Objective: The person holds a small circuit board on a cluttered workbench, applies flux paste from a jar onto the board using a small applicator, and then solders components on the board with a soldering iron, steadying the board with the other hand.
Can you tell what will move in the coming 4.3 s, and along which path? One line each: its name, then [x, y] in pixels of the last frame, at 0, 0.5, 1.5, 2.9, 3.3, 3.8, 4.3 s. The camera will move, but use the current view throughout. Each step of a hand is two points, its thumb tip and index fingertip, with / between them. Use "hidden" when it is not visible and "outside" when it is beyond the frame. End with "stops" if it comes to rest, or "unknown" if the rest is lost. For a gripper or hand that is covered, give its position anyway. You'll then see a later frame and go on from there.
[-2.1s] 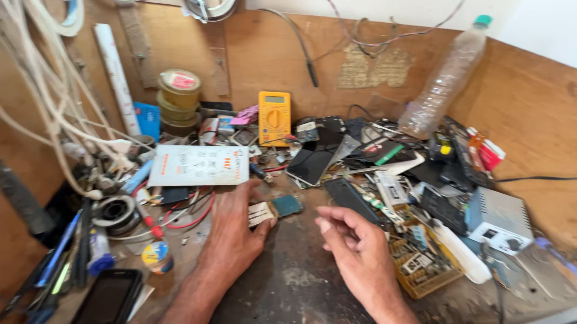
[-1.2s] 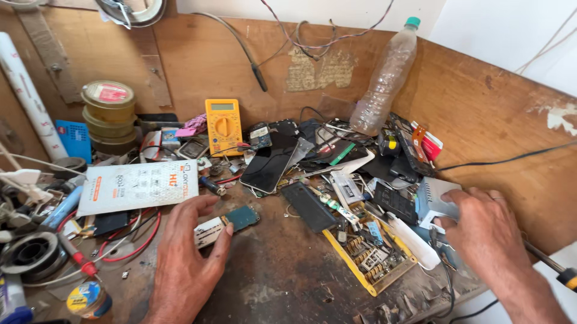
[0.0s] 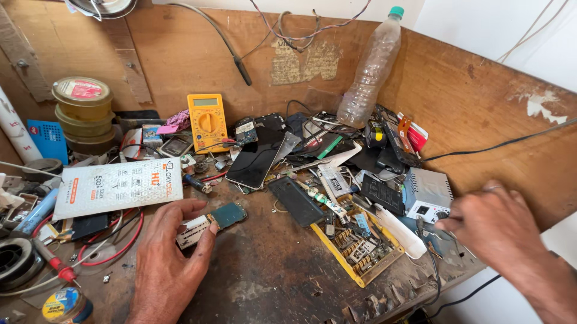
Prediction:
small teal circuit board with white label: [211, 224] [201, 224] [189, 224] [178, 224] [176, 227] [168, 240] [168, 238]
left hand: [214, 228]/[201, 207] [202, 226]/[190, 207] [188, 227]/[179, 208] [170, 241]/[160, 201] [167, 242]/[159, 206] [159, 255]/[153, 215] [159, 254]/[153, 217]
right hand: [440, 232]/[454, 226] [431, 229]/[455, 226] [428, 220]/[446, 226] [354, 217]/[376, 218] [291, 237]/[310, 227] [349, 235]/[367, 232] [419, 229]/[436, 237]

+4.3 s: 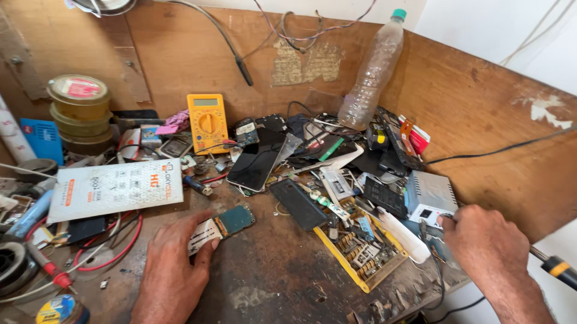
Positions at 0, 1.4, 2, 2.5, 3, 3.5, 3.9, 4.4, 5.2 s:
small teal circuit board with white label: [221, 228] [213, 229] [211, 229] [209, 231] [207, 229] [205, 227] [208, 222] [213, 216] [218, 209]
white and green toothbrush: [328, 204] [328, 204] [328, 204] [328, 204] [328, 204] [328, 204] [328, 173] [321, 160] [323, 183]
blue-handled screwdriver: hidden hidden [352, 190] [348, 194] [348, 189] [345, 187] [344, 176] [341, 164] [347, 140]
thin silver metal phone frame: hidden hidden hidden [330, 195] [330, 195] [330, 195] [329, 184] [326, 177] [347, 152]
small clear plastic case with label: [337, 184] [337, 184] [337, 184] [337, 184] [337, 184] [337, 184] [329, 163] [330, 153] [315, 169]
left hand: [213, 243]/[207, 209] [206, 246]/[201, 211] [205, 245]/[198, 212] [202, 248]/[195, 212] [200, 246]/[188, 216] [198, 244]/[187, 213] [201, 240]/[194, 206] [208, 234]/[202, 200] [212, 225]/[205, 194]
right hand: [441, 223]/[455, 231] [367, 198]/[366, 192] [357, 198]/[349, 187] [356, 202]/[347, 192] [357, 199]/[343, 189] [352, 196]/[341, 186] [337, 189]/[329, 169] [338, 175]/[334, 159] [370, 140]/[359, 132]

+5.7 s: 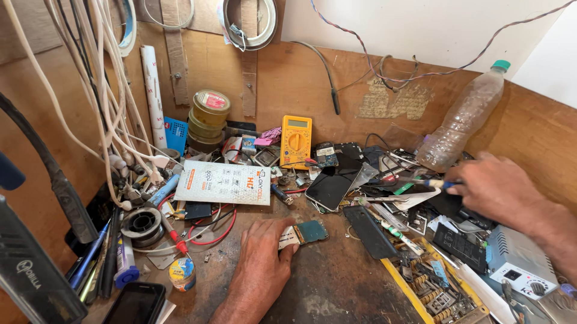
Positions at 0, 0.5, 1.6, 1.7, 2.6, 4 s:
small teal circuit board with white label: [301, 234] [302, 232] [299, 219] [298, 218] [294, 216] [291, 220]
blue-handled screwdriver: [435, 184] [465, 162] [314, 225] [311, 226] [314, 236] [331, 232]
thin silver metal phone frame: [410, 186] [431, 180] [399, 204] stops
left hand: [293, 248]/[292, 218] [295, 246]/[294, 216] [290, 232]/[279, 199] [290, 231]/[278, 199] [285, 228]/[276, 198] [285, 233]/[277, 199]
right hand: [455, 195]/[456, 187] [474, 164]/[475, 153] [319, 237]/[318, 220] [316, 239]/[315, 223] [311, 241]/[305, 221] [328, 241]/[336, 224]

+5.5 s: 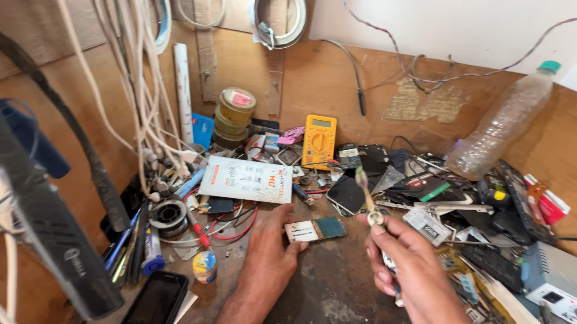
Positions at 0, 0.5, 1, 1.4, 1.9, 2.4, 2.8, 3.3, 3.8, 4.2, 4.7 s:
small teal circuit board with white label: [316, 229] [318, 232] [323, 234] [327, 235] [327, 235] [324, 235] [324, 233] [325, 231] [327, 234] [328, 236] [329, 239]
white and green toothbrush: [377, 225] [338, 242] [326, 251] [334, 239] [342, 241] [360, 253] [336, 237] [339, 244] [369, 244] [339, 239] [346, 245]
left hand: [303, 243]/[290, 207] [303, 248]/[296, 215] [310, 246]/[297, 204] [309, 245]/[289, 197] [309, 248]/[294, 203] [315, 249]/[303, 198] [312, 247]/[297, 197] [314, 241]/[300, 192] [317, 247]/[303, 198] [317, 249]/[303, 200] [316, 252]/[305, 204]
right hand: [377, 228]/[362, 224] [344, 247]/[348, 255] [328, 259]/[329, 246] [331, 252]/[336, 239] [347, 254]/[351, 241] [358, 260]/[365, 253] [340, 248]/[336, 229] [344, 259]/[340, 237] [375, 265]/[374, 243] [346, 257]/[343, 231] [355, 268]/[353, 241]

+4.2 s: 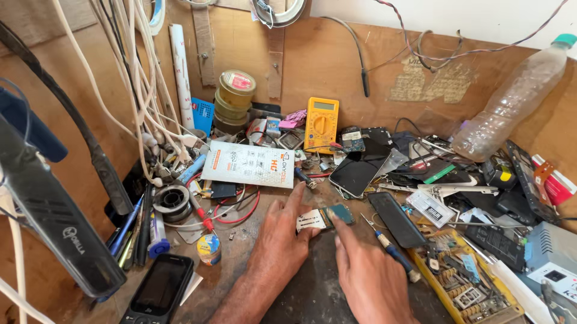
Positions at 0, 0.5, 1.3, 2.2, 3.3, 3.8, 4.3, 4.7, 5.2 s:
small teal circuit board with white label: [324, 218] [325, 221] [328, 224] [324, 228] [329, 228] [335, 218] [317, 210] [321, 216] [331, 231]
white and green toothbrush: [334, 221] [342, 227] [337, 232] [345, 227] [372, 229] [383, 228] [376, 225] [325, 233] [344, 210]
left hand: [312, 231]/[299, 182] [312, 234]/[301, 186] [317, 235]/[308, 189] [316, 239]/[307, 192] [321, 243]/[308, 193] [335, 232]/[319, 193] [305, 215]/[320, 207] [313, 223]/[325, 210] [321, 230]/[336, 214]
right hand: [341, 239]/[339, 213] [351, 249]/[350, 223] [346, 257]/[342, 228] [350, 237]/[344, 217] [370, 238]/[380, 220] [381, 239]/[393, 226] [373, 239]/[379, 222] [336, 255]/[336, 223] [350, 238]/[349, 202]

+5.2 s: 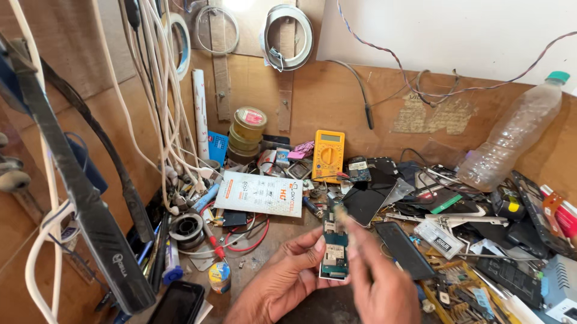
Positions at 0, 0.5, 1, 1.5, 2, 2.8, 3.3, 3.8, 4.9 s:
small teal circuit board with white label: [334, 245] [337, 251] [329, 231] [324, 246] [323, 247] [325, 246] [322, 246] [328, 244] [330, 242]
white and green toothbrush: [345, 223] [345, 226] [370, 249] [377, 258] [332, 249] [453, 238] [455, 247] [457, 267] hidden
left hand: [325, 243]/[339, 229] [327, 246]/[342, 230] [328, 239]/[329, 213] [320, 266]/[299, 210] [316, 262]/[298, 213] [313, 260]/[296, 218] [316, 262]/[302, 219] [325, 263]/[306, 224] [311, 228]/[302, 201]
right hand: [351, 250]/[349, 216] [352, 252]/[354, 224] [374, 269]/[377, 240] [378, 273]/[382, 248] [341, 270]/[337, 245] [458, 249]/[461, 235] [457, 254]/[459, 237] [432, 256]/[438, 243] [339, 259]/[343, 247]

